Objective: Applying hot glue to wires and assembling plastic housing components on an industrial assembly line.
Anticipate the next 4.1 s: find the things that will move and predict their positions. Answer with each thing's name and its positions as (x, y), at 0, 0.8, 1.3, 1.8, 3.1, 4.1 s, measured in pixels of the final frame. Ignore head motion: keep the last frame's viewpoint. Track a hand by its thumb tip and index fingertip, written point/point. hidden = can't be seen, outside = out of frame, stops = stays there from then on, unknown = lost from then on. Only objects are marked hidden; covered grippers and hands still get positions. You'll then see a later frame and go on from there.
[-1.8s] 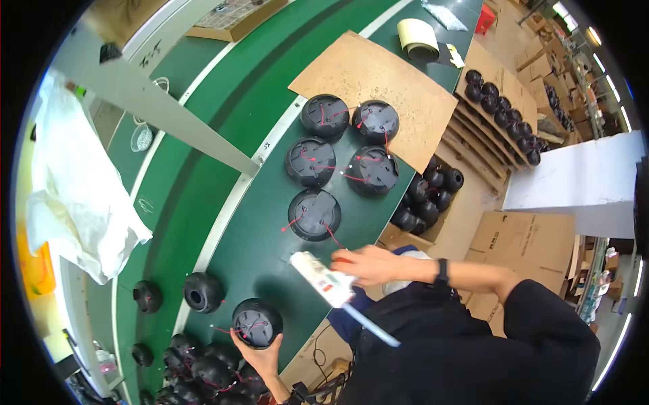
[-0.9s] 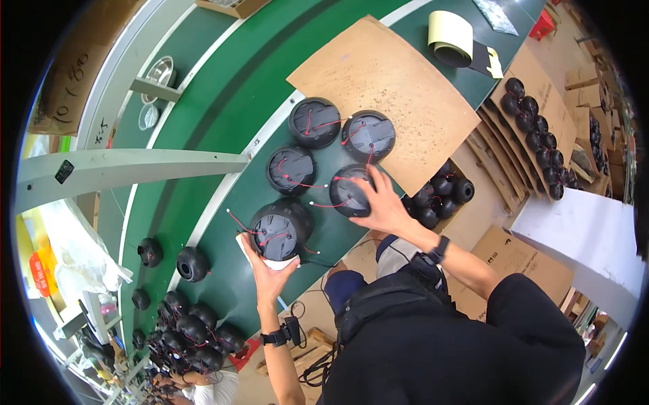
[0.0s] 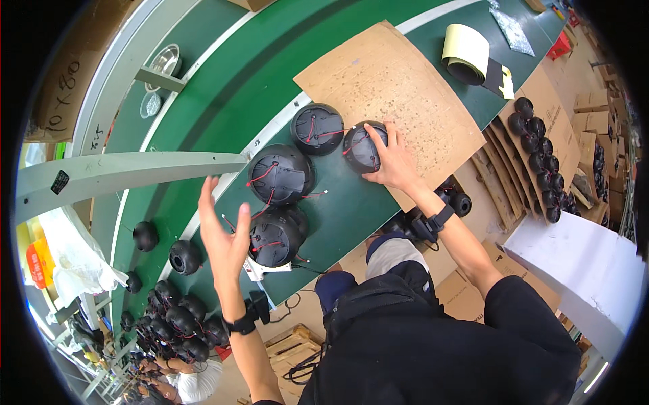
round black plastic housing with wires: (272, 240) (272, 240) (274, 248) (241, 305) outside (349, 397)
round black plastic housing with wires: (289, 222) (289, 222) (287, 228) (258, 277) hidden hidden
round black plastic housing with wires: (367, 147) (317, 123) (314, 124) (322, 122) (262, 378) outside
round black plastic housing with wires: (317, 129) hidden hidden hidden (276, 359) (310, 404)
left hand: (241, 206)/(210, 176) (264, 284)/(254, 272) (304, 258)/(288, 251) (285, 304)/(270, 297) (331, 404)/outside (345, 393)/(350, 396)
right hand: (370, 177)/(369, 126) (357, 127)/(360, 69) (330, 157)/(321, 118) (335, 157)/(337, 114) (297, 368)/(282, 357) outside/(306, 404)

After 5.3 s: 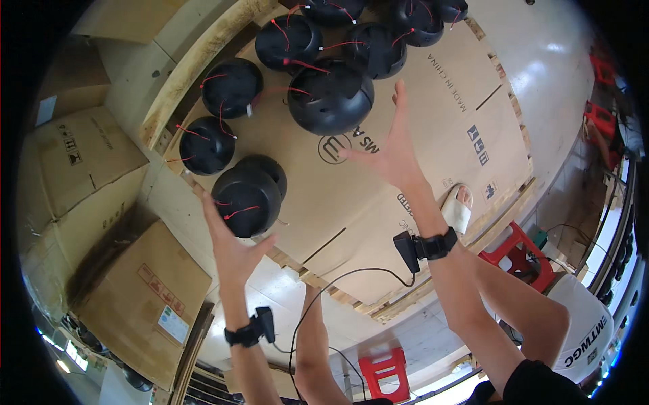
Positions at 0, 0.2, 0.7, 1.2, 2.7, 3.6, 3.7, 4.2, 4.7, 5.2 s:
round black plastic housing with wires: (244, 201) (245, 196) (278, 130) (285, 123) stops
round black plastic housing with wires: outside outside outside outside outside outside outside outside outside (526, 179)
round black plastic housing with wires: outside outside outside outside outside outside outside outside outside (410, 211)
round black plastic housing with wires: (331, 96) (324, 91) (404, 170) (464, 71) hidden hidden hidden hidden (478, 48) (478, 48)
left hand: (274, 238)/(210, 193) (273, 225)/(203, 183) (301, 151)/(248, 110) (278, 205)/(235, 168) (435, 386)/(438, 379) outside outside outside outside (423, 230)/(373, 182)
right hand: (343, 149)/(401, 82) (318, 126)/(350, 40) (384, 193)/(432, 161) (448, 74)/(490, 68) outside outside outside outside outside (508, 210)/(544, 151)

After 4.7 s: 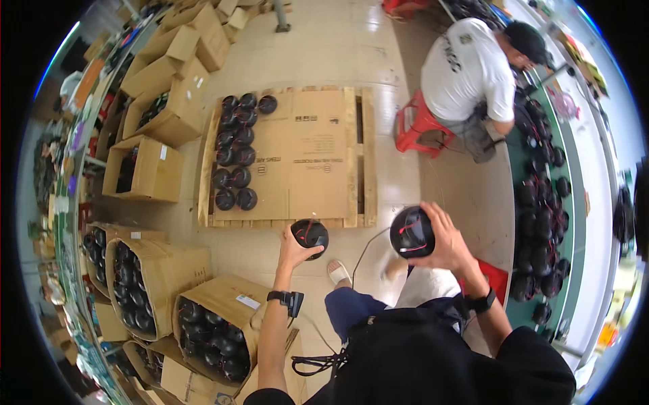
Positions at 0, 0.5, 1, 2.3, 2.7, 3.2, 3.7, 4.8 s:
white hot glue gun: (514, 359) (514, 359) (514, 359) (514, 359) (513, 360) (499, 400) (495, 396) (505, 378)
round black plastic housing with wires: (414, 232) (257, 83) (257, 101) hidden hidden hidden hidden hidden
round black plastic housing with wires: (308, 239) (273, 155) (263, 140) hidden hidden hidden hidden hidden
round black plastic housing with wires: (551, 328) (551, 328) (551, 328) (551, 328) (551, 328) (542, 347) (505, 360) (515, 362)
left hand: (320, 245)/(296, 222) (290, 160)/(264, 165) (277, 146)/(256, 155) (433, 272)/(433, 268) (535, 344)/(536, 341) (534, 354)/(549, 342) (499, 369)/(517, 343) (519, 354)/(520, 353)
right hand: (413, 260)/(423, 204) (288, 126)/(281, 104) (270, 134)/(274, 113) (467, 371)/(472, 372) (489, 361)/(501, 358) (481, 398)/(481, 391) (483, 402)/(480, 399) (494, 385)/(495, 384)

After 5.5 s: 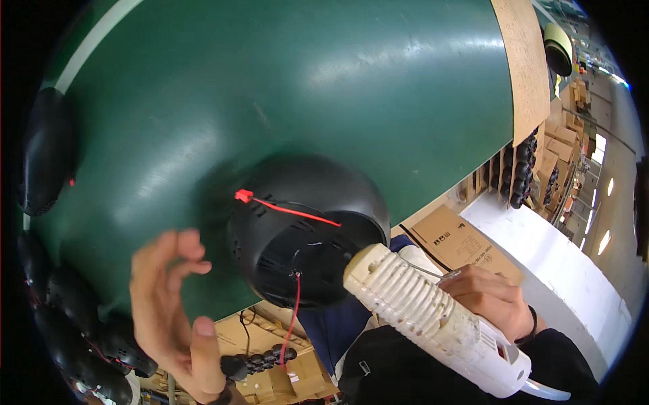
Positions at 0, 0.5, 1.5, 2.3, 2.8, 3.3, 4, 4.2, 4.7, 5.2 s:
white hot glue gun: (436, 319) (425, 323) (413, 332) (533, 238) (491, 244) (468, 317) (375, 347) (390, 348) (428, 340) (324, 336)
round black plastic housing with wires: (308, 231) (308, 231) (297, 226) (433, 9) stops
round black plastic housing with wires: hidden hidden hidden hidden (194, 240) (251, 227) stops
left hand: (237, 309)/(178, 219) (280, 217)/(278, 198) (284, 292)/(224, 191) unknown
right hand: (459, 333)/(459, 311) (439, 334)/(445, 312) (434, 349)/(427, 314) (481, 281)/(465, 232) (477, 290)/(442, 247) (475, 327)/(466, 304) (409, 361)/(410, 338) (407, 366)/(421, 342) (430, 351)/(445, 325) (378, 341)/(382, 321)

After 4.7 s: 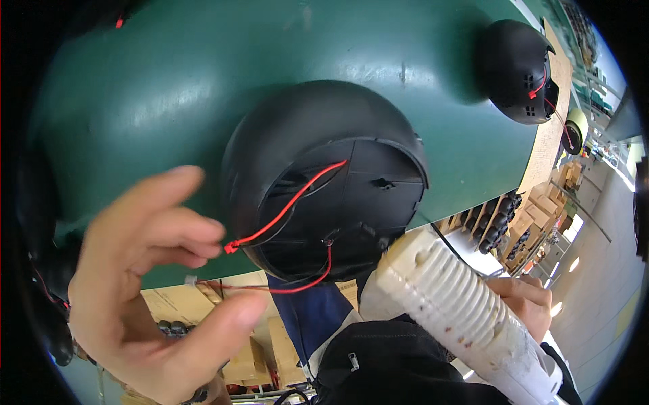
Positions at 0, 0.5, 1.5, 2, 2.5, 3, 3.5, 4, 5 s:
white hot glue gun: (469, 319) (398, 311) (471, 281) (446, 277) (461, 310) (358, 358) (396, 361) (318, 364) (330, 358)
round black plastic housing with wires: (324, 182) (324, 182) (356, 152) (438, 69) stops
round black plastic housing with wires: hidden hidden hidden hidden (209, 228) (260, 222) stops
left hand: (267, 281)/(187, 205) (235, 98)/(230, 96) (328, 241)/(277, 97) unknown
right hand: (459, 334)/(470, 312) (424, 322)/(438, 300) (471, 308)/(470, 281) (445, 296)/(441, 283) (465, 338)/(465, 322) (374, 376)/(370, 353) (395, 371)/(398, 347) (356, 367)/(351, 353) (359, 361)/(358, 346)

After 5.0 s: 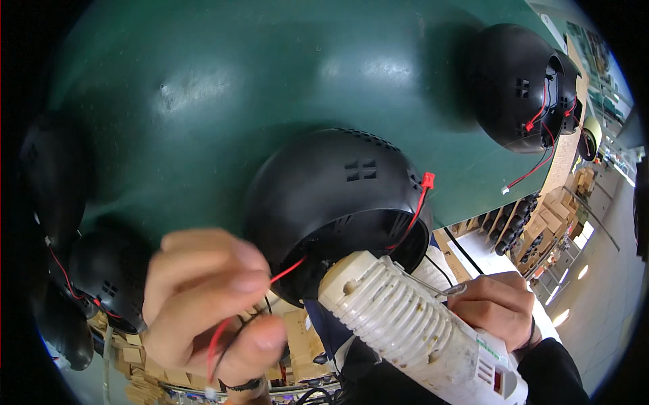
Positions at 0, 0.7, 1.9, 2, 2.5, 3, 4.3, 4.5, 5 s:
white hot glue gun: (421, 332) (470, 322) (488, 316) (477, 308) (517, 268) (535, 227) (467, 276) (465, 275) (470, 270)
round black plastic housing with wires: (338, 216) (338, 216) (376, 186) (361, 183) (449, 84) (531, 61) stops
left hand: (293, 319)/(234, 271) (274, 291)/(165, 222) (341, 280)/(316, 128) (329, 273)/(291, 137) (441, 169)/(386, 38) unknown
right hand: (447, 331)/(451, 315) (475, 327)/(477, 310) (501, 319)/(501, 301) (489, 314)/(489, 294) (511, 297)/(512, 267) (517, 264)/(516, 239) (488, 289)/(493, 266) stops

